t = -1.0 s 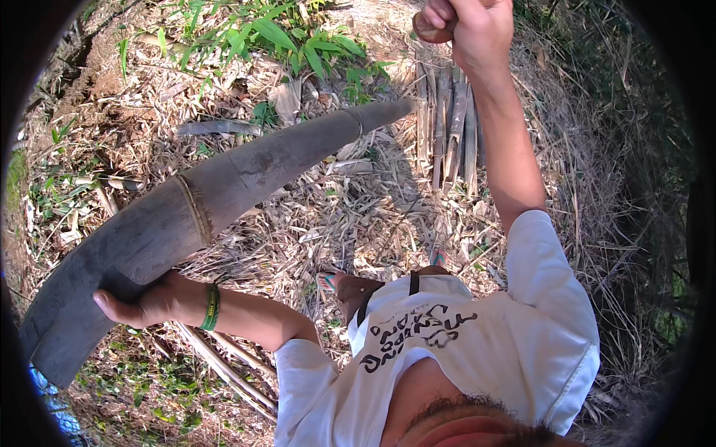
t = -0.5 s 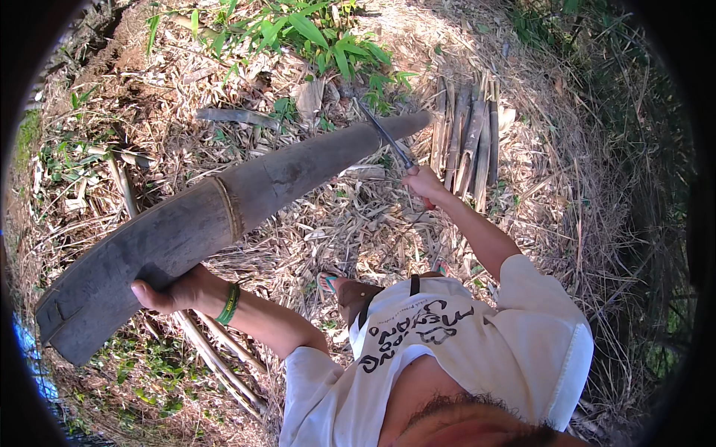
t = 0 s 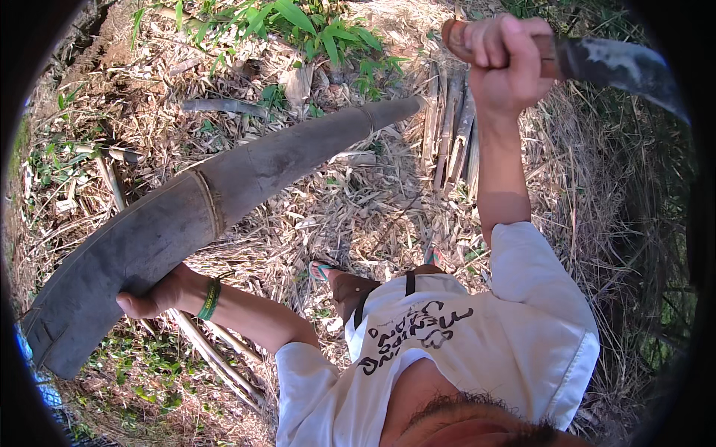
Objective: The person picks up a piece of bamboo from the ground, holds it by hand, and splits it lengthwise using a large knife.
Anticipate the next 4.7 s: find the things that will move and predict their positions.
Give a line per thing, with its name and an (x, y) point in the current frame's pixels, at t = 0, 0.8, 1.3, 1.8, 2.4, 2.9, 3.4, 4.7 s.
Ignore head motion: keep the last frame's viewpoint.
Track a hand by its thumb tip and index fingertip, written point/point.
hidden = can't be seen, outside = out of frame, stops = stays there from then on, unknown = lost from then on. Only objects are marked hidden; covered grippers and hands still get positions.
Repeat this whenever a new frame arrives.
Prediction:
long grey bamboo pole: (224, 192) (233, 209) (235, 231) (250, 235) (257, 242) (233, 215) (232, 205) (246, 225)
large wooden-handled knife: (582, 60) outside (385, 130) (394, 139) (390, 138) (388, 130) (400, 128) (492, 17)
left hand: (119, 289)/(97, 253) (143, 322)/(110, 280) (184, 371)/(120, 304) (197, 371)/(124, 301) (169, 360)/(143, 327) (143, 322)/(118, 283) (141, 326)/(108, 285) (163, 372)/(105, 296)
right hand: (482, 39)/(485, 61) outside/(498, 7) (397, 153)/(414, 156) (417, 157)/(420, 158) (408, 164)/(424, 166) (400, 160)/(410, 156) (405, 167)/(415, 169) (460, 25)/(472, 41)

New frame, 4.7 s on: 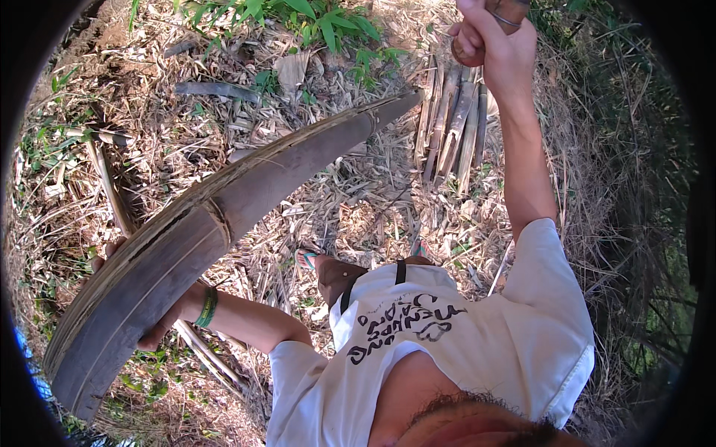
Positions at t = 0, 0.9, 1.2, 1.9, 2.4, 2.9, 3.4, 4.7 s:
long grey bamboo pole: (232, 212) (229, 184) (233, 195) (232, 199) (223, 202) (228, 196) (212, 196) (326, 192)
large wooden-handled knife: (503, 13) (560, 20) (389, 121) (394, 129) (487, 20) (386, 119) (470, 76) (469, 232)
left hand: (146, 366)/(86, 287) (110, 328)/(77, 277) (117, 328)/(77, 273) (129, 338)/(89, 284) (121, 324)/(92, 283) (113, 313)/(97, 282) (105, 274)/(106, 259) (307, 270)/(300, 270)
right hand: (469, 18)/(480, 35) (505, 17)/(515, 36) (401, 159)/(407, 159) (409, 167)/(416, 168) (440, 50)/(450, 67) (394, 159)/(403, 154) (397, 119)/(406, 126) (468, 258)/(472, 263)

